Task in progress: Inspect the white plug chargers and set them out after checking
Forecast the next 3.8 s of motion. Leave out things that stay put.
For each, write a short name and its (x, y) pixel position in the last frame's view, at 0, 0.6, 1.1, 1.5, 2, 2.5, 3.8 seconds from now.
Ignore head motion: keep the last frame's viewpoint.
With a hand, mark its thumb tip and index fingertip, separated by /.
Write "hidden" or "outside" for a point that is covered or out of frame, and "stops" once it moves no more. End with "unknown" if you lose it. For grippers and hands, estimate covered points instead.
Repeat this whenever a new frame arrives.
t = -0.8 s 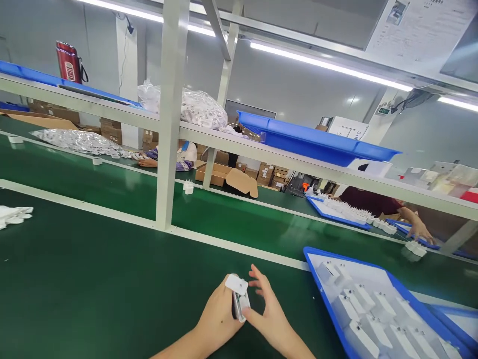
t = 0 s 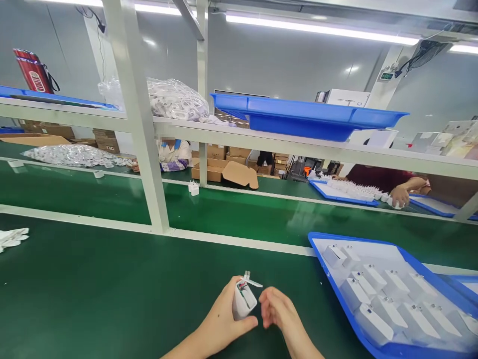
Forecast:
white plug charger: (244, 299) (247, 306) (243, 311) (243, 316) (244, 318) (243, 323) (254, 314)
left hand: (253, 317)/(250, 285) (256, 320)/(249, 302) (248, 315)/(245, 309) (248, 317)/(246, 315) (255, 323)/(249, 322) (260, 332)/(248, 330) (257, 346)/(259, 295)
right hand: (267, 288)/(258, 302) (254, 306)/(251, 334) (246, 315)/(245, 350) (244, 317)/(245, 357) (249, 332)/(234, 328) (242, 343)/(237, 337) (258, 318)/(243, 314)

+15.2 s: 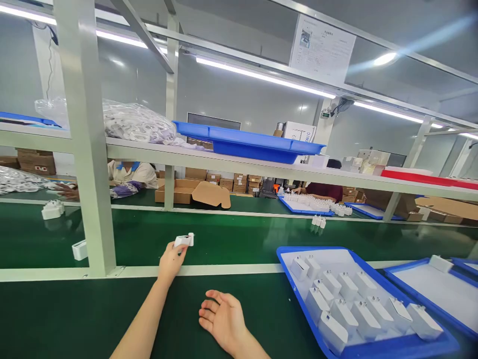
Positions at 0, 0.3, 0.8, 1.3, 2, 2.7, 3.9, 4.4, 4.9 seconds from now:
white plug charger: (184, 240) (198, 284) outside outside outside outside outside outside (213, 325)
white plug charger: (80, 249) (80, 249) (80, 249) (80, 249) (80, 249) (80, 249) (80, 249) (80, 249) (188, 247)
left hand: (188, 249)/(187, 245) (191, 292)/(199, 292) outside/(203, 339) outside/(206, 356) outside/(196, 346) outside/(184, 353) outside outside (189, 245)/(184, 240)
right hand: (220, 292)/(208, 294) (223, 284)/(204, 300) (219, 314)/(223, 323) (218, 320)/(216, 334) (197, 351)/outside outside outside outside (213, 325)/(212, 323)

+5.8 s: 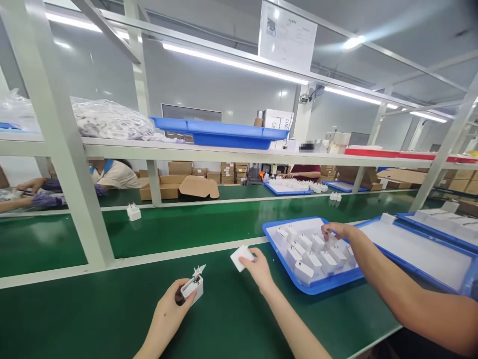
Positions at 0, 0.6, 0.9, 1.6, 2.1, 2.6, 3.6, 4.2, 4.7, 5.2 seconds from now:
white plug charger: (241, 257) (283, 236) (277, 238) (280, 244) stops
white plug charger: (192, 289) (181, 292) (175, 299) (166, 306) (172, 296) (172, 290) (164, 283) (158, 278) (148, 276) (151, 279)
left hand: (195, 289)/(192, 284) (194, 297)/(192, 290) (195, 305)/(188, 303) (198, 318)/(201, 312) (192, 320)/(195, 288) (193, 317)/(192, 295) (192, 317)/(193, 299) (193, 313)/(191, 304) (192, 310)/(191, 308) (189, 312)/(189, 310)
right hand: (241, 256)/(243, 254) (278, 237)/(282, 235) (276, 239)/(280, 236) (199, 295)/(186, 298) (199, 284)/(195, 316) (195, 297)/(202, 321) (190, 313)/(198, 336) (191, 310)/(207, 329) (187, 323)/(206, 331) (187, 331)/(200, 339)

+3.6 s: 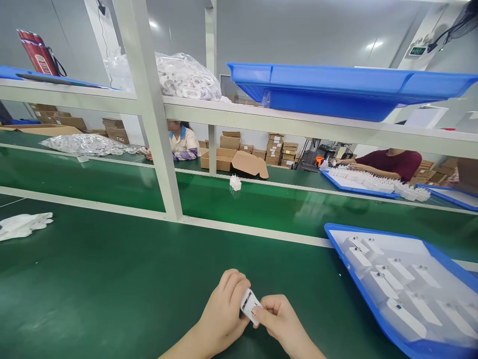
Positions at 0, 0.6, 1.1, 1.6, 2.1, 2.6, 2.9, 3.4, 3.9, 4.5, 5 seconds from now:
white plug charger: (250, 305) (248, 305) (248, 312) (246, 315) (246, 315) (245, 316) (244, 317) (244, 320) (244, 325) (244, 322) (253, 313)
left hand: (248, 303)/(252, 290) (252, 306)/(251, 297) (256, 311)/(253, 304) (251, 308)/(252, 307) (257, 311)/(251, 304) (260, 321)/(250, 306) (256, 312)/(250, 309) (261, 315)/(252, 310) (261, 315)/(252, 314) (261, 322)/(251, 317) (261, 333)/(260, 305)
right hand: (249, 305)/(255, 329) (250, 303)/(263, 326) (245, 313)/(263, 329) (244, 320)/(255, 333) (248, 315)/(263, 342) (246, 319)/(264, 348) (246, 319)/(265, 345) (246, 322)/(264, 346) (245, 326)/(265, 349) (248, 326)/(234, 299) (254, 315)/(244, 300)

